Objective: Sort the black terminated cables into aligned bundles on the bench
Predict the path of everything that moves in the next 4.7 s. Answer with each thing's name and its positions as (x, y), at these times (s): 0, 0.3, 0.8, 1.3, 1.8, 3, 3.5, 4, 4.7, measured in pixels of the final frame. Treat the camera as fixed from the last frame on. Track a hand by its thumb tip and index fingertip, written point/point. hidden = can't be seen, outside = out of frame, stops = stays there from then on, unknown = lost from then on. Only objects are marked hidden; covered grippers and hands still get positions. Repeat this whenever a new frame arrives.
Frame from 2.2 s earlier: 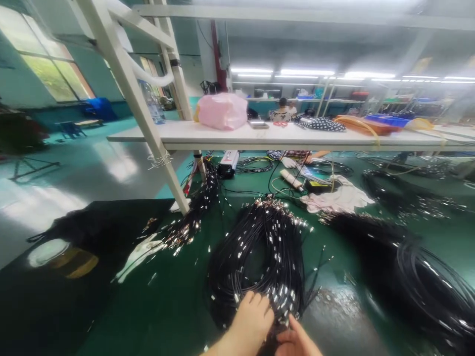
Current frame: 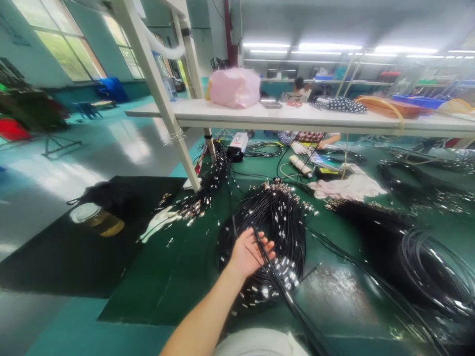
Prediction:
bunch of black cables with metal connectors: (291, 303) (293, 307) (304, 311) (319, 302) (330, 295) (311, 300) (308, 305) (311, 306) (304, 311)
left hand: (252, 229)/(260, 233) (257, 223)/(263, 229) (287, 229)/(292, 237) (297, 250)/(299, 249) (321, 269)/(324, 241) (320, 241)/(322, 243) (313, 236)/(317, 241) (308, 237)/(314, 239) (300, 237)/(297, 239)

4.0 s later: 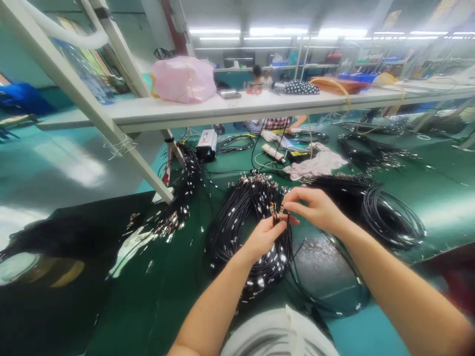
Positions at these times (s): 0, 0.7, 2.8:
bunch of black cables with metal connectors: (298, 284) (293, 290) (293, 302)
left hand: (286, 221)/(293, 220) (280, 222)/(278, 224) (252, 206)/(255, 210)
right hand: (285, 203)/(286, 208) (253, 218)/(246, 222) (356, 296)/(347, 290)

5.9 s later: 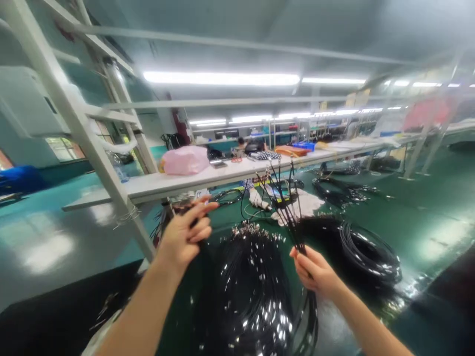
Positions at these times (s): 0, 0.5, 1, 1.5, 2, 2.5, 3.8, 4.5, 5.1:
bunch of black cables with metal connectors: (312, 311) (298, 240) (286, 237) (293, 237) (326, 231) (342, 247) (359, 225) hidden hidden
left hand: (203, 206)/(208, 198) (300, 182)/(295, 184) (289, 186)/(285, 193) (294, 194)/(292, 203) (323, 193)/(311, 196) (315, 200)/(313, 204) (366, 246)/(339, 232) (354, 247)/(336, 231) outside
right hand: (298, 255)/(293, 256) (296, 258)/(288, 259) (286, 255)/(279, 257) (303, 261)/(287, 241) (329, 231)/(318, 233) (343, 255)/(334, 252) (351, 199)/(352, 204) unknown

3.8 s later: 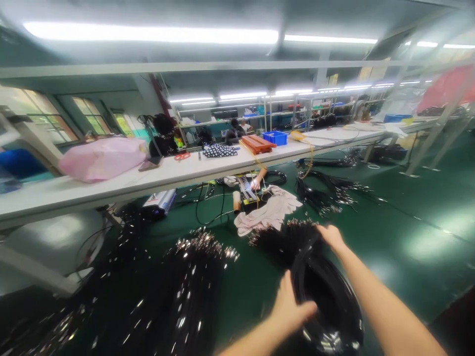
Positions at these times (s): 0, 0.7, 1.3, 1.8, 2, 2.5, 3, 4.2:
left hand: (312, 304)/(290, 267) (289, 312)/(277, 273) outside outside outside (126, 309)/(135, 315) outside (94, 330)/(112, 340)

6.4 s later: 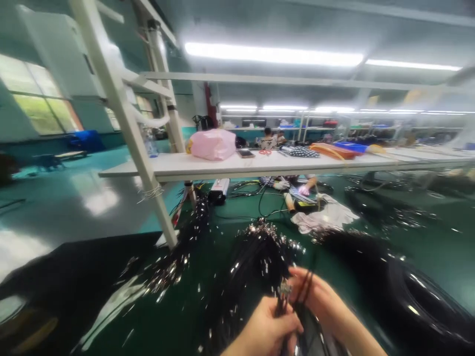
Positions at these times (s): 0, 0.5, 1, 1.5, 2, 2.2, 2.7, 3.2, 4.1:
bunch of black cables with metal connectors: (291, 326) (276, 318) (297, 306) (312, 313) (313, 317) (311, 319) (298, 315) (291, 307) (286, 303)
left hand: (300, 314)/(297, 328) (283, 262)/(283, 249) (312, 258)/(312, 257) (324, 259)/(322, 266) (327, 258)/(327, 278) (325, 258)/(333, 278) (307, 248)/(324, 272) (298, 246)/(315, 263) (303, 253)/(305, 262)
right hand: (312, 288)/(294, 275) (303, 267)/(301, 278) (299, 266)/(300, 281) (321, 242)/(313, 248) (310, 236)/(293, 229) (304, 235)/(292, 239) (296, 240)/(303, 249) (290, 241)/(302, 248) (288, 226)/(277, 229)

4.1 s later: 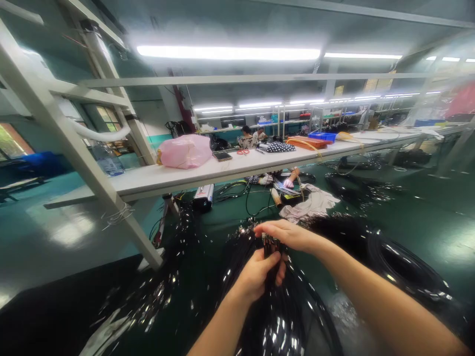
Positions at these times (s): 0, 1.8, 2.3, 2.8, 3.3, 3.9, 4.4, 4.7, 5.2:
bunch of black cables with metal connectors: (269, 307) outside outside outside outside outside outside outside (365, 280)
right hand: (264, 227)/(256, 231) (303, 308)/(307, 334) (297, 295)/(301, 296) (319, 309)/(316, 302) outside outside (339, 307)/(334, 315) (320, 272)/(314, 273) (348, 276)/(329, 261)

